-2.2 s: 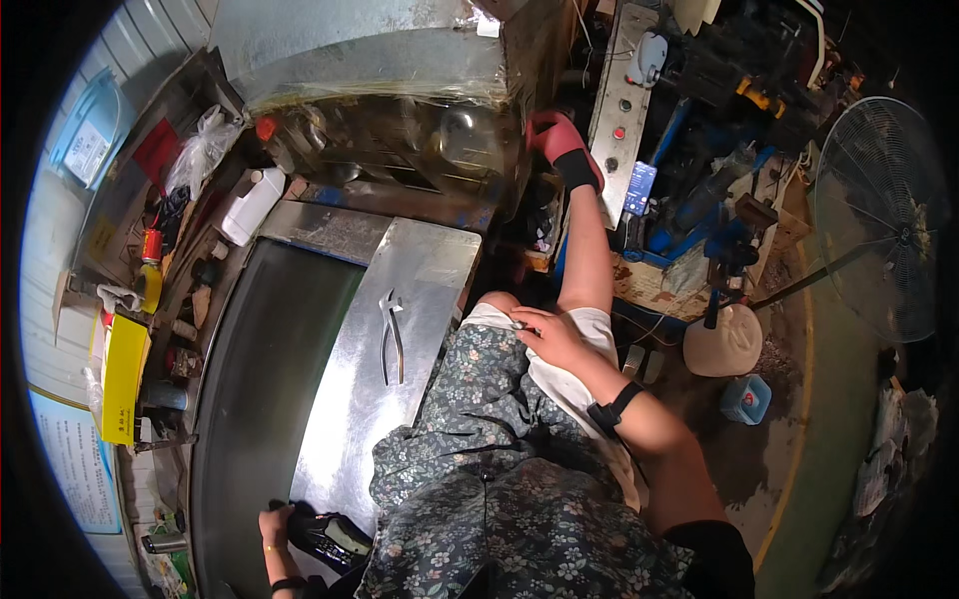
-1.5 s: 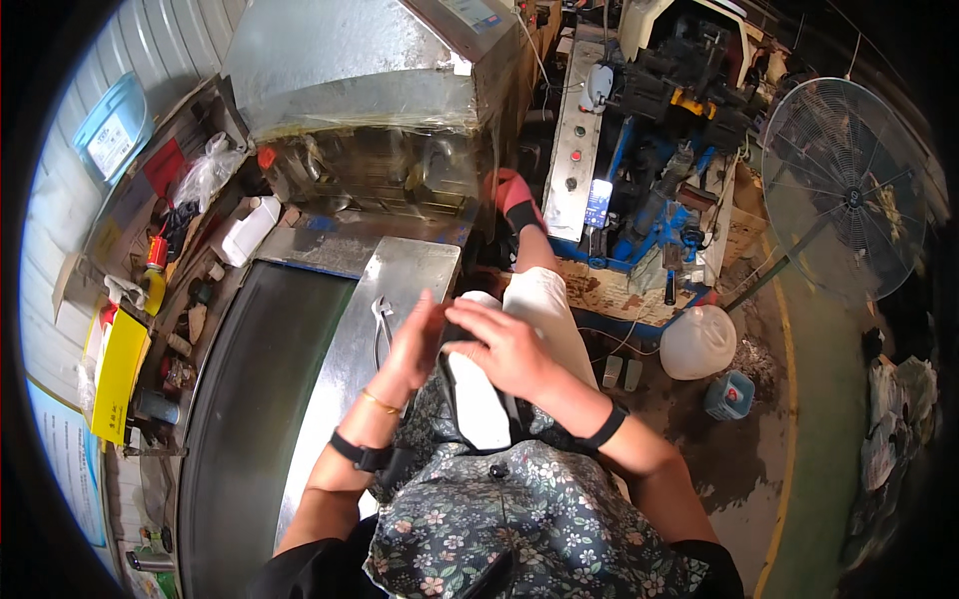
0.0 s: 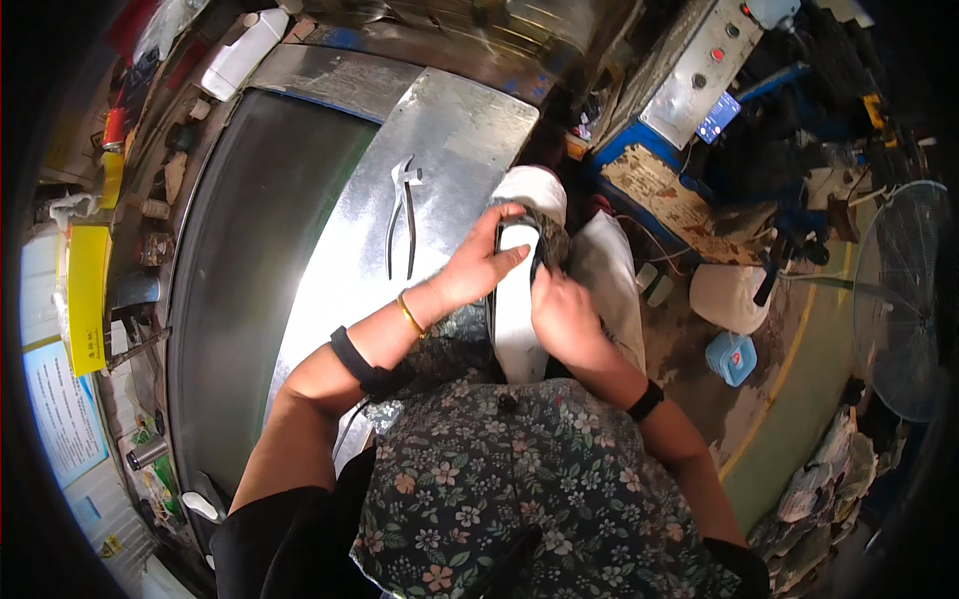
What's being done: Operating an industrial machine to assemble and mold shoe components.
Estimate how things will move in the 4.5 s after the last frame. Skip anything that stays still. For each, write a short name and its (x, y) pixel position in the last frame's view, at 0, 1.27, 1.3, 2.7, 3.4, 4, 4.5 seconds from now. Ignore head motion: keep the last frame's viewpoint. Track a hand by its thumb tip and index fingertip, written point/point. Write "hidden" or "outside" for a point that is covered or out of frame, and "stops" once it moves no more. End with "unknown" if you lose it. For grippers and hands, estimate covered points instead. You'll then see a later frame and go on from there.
black shoe with white insole: (517, 304) (498, 274) (491, 273) (879, 170) (877, 157) (876, 167) (877, 134)
left hand: (525, 246)/(522, 210) (458, 200)/(508, 219) (452, 204)/(502, 216) (532, 255)/(532, 255) (542, 272)/(542, 232) (532, 266)/(532, 231) (531, 273)/(533, 237)
right hand: (535, 270)/(544, 271) (538, 243)/(541, 215) (527, 262)/(539, 220) (854, 207)/(878, 181) (853, 194)/(870, 161) (839, 175)/(861, 162) (847, 141)/(863, 129)

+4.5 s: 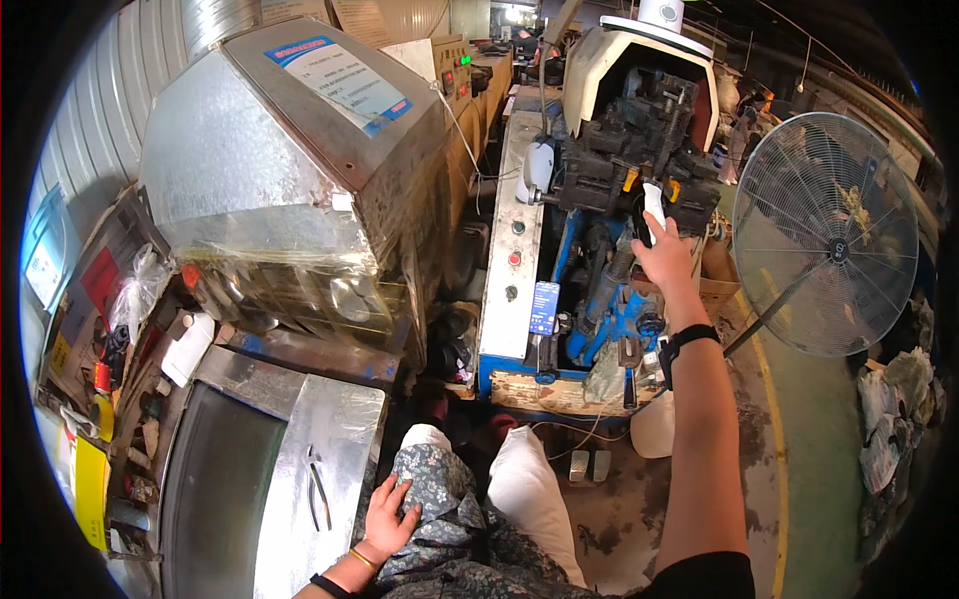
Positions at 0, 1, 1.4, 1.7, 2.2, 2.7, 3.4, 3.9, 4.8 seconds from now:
black shoe with white insole: (649, 213) (656, 216) (656, 216) (656, 216) (662, 203) (665, 205) (659, 256) (375, 497) (351, 358)
left hand: (417, 510)/(408, 485) (384, 423)/(364, 393) (383, 425)/(364, 394) (385, 424)/(365, 393) (387, 418)/(369, 388) unknown
right hand: (636, 246)/(648, 216) (533, 354)/(538, 340) (551, 330)/(549, 324) (540, 339)/(537, 327) (656, 205)/(668, 178) (652, 225)/(680, 195) (636, 314)/(672, 278) (430, 518)/(428, 462) (353, 383)/(364, 363)

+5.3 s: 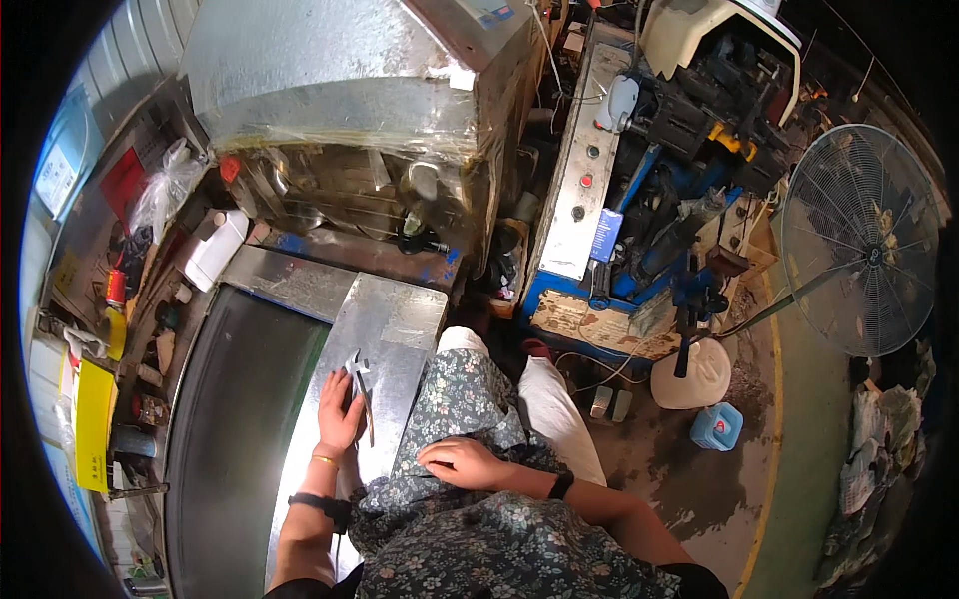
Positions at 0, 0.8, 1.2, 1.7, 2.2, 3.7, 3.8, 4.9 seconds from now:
black shoe with white insole: hidden hidden hidden hidden hidden (299, 594) (308, 594) (498, 492)
left hand: (358, 402)/(344, 380) (242, 573)/(232, 580) (275, 497)/(246, 498) (308, 482)/(281, 470) (275, 524)/(247, 512) (251, 556)/(241, 554) (259, 543)/(240, 527) (485, 390)/(502, 404)
right hand: (429, 467)/(423, 461) (433, 465)/(426, 459) (433, 464)/(425, 458) (433, 464)/(425, 458) (437, 462)/(430, 457) (431, 455)/(425, 448) (429, 456)/(423, 449) (487, 467)/(489, 425)

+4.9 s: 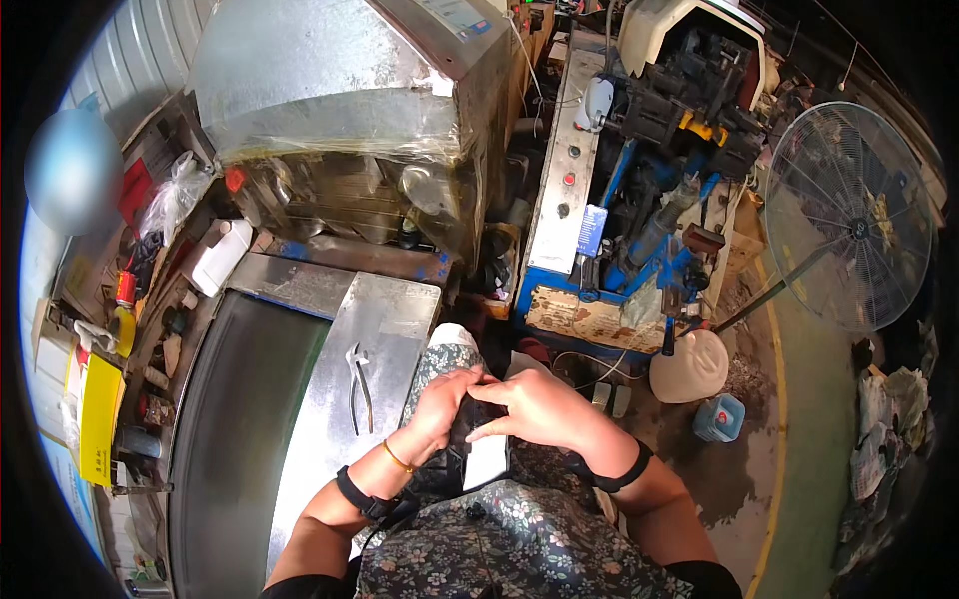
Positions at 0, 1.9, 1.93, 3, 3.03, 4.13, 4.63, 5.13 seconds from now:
black shoe with white insole: (482, 443) (439, 422) (437, 422) (461, 426) (460, 426) (658, 255) (720, 186) (713, 181)
left hand: (475, 366)/(493, 380) (414, 378)/(414, 396) (419, 380)/(410, 400) (421, 352)/(437, 363) (419, 358)/(430, 370) (449, 436)/(449, 421) (461, 426)/(464, 417) (465, 422)/(468, 413)
right hand: (477, 435)/(478, 395) (446, 399)/(461, 378) (442, 404)/(460, 380) (445, 343)/(449, 354) (441, 348)/(449, 356) (678, 309)/(688, 265) (715, 198)/(724, 176) (695, 206)/(712, 181)

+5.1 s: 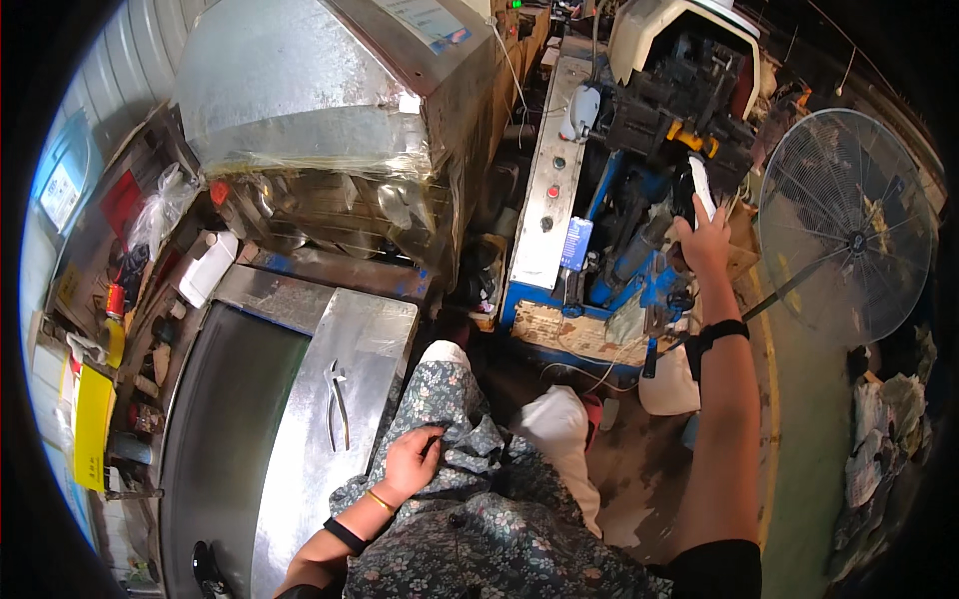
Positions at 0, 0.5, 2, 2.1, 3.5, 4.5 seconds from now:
black shoe with white insole: (697, 195) (691, 171) (692, 154) (690, 150) (704, 166) (435, 362)
left hand: (437, 444)/(440, 435) (439, 450)/(443, 441) (426, 442)/(427, 434) (426, 442)/(427, 435) (427, 445)/(427, 435) (378, 324)/(415, 314)
right hand: (678, 221)/(696, 195) (675, 186)/(690, 167) (683, 163)/(696, 145) (685, 159)/(697, 140) (688, 172)/(701, 152) (438, 449)/(461, 378)

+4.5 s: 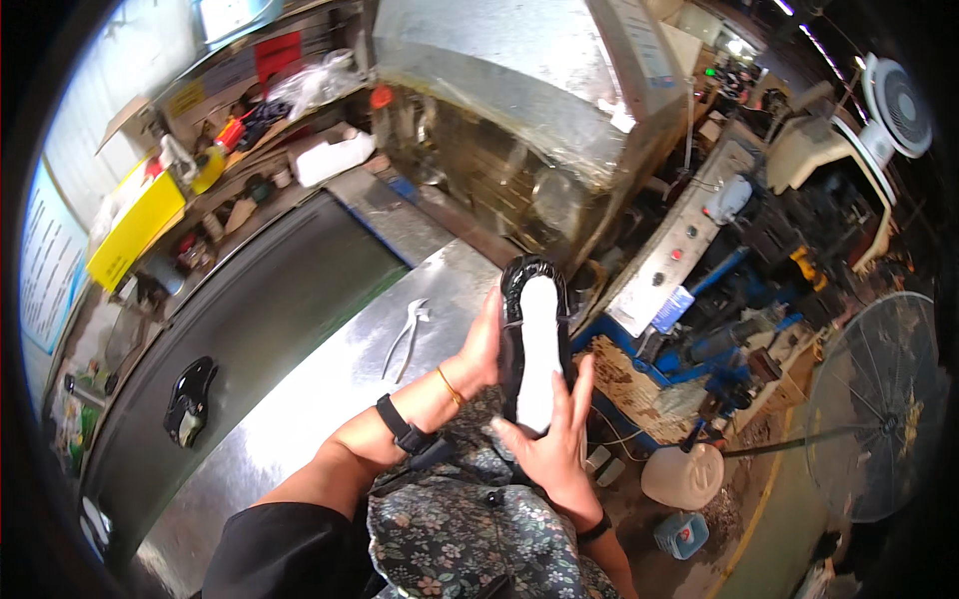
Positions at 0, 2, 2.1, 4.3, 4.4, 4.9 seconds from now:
black shoe with white insole: (536, 344) (517, 236) stops
black shoe with white insole: (190, 401) (226, 376) (222, 378) (488, 399) stops
left hand: (505, 286)/(537, 294) (223, 374)/(213, 353) (221, 375)/(213, 357) (481, 396)/(481, 378) (484, 392)/(486, 373) (460, 360)/(452, 368)
right hand: (510, 421)/(572, 368) (427, 421)/(422, 414) (425, 421)/(419, 414) (487, 415)/(493, 415) (480, 414)/(502, 407) (475, 390)/(499, 380)

